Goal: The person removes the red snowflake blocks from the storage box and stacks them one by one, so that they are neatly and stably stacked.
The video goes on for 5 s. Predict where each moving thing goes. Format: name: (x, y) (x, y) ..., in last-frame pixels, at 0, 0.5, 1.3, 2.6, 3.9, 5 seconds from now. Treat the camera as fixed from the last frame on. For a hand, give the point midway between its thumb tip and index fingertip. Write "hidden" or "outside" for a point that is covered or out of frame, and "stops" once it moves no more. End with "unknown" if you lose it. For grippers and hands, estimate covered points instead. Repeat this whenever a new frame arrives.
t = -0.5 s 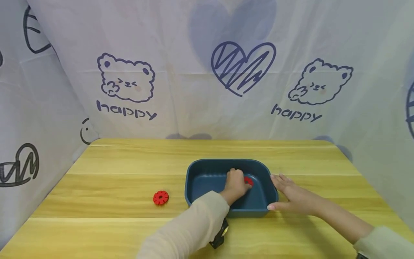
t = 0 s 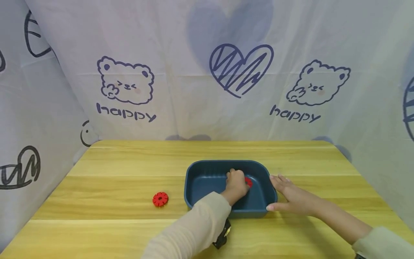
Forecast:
red snowflake block: (247, 183) (246, 183) (243, 183) (236, 181) (204, 181) (171, 187)
left hand: (242, 182) (239, 181) (235, 181) (230, 179) (199, 180) (167, 186)

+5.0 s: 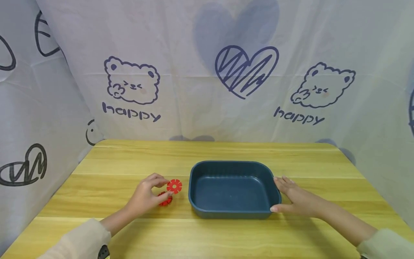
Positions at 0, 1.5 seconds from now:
red snowflake block: (175, 186) (164, 197)
left hand: (171, 186) (162, 196)

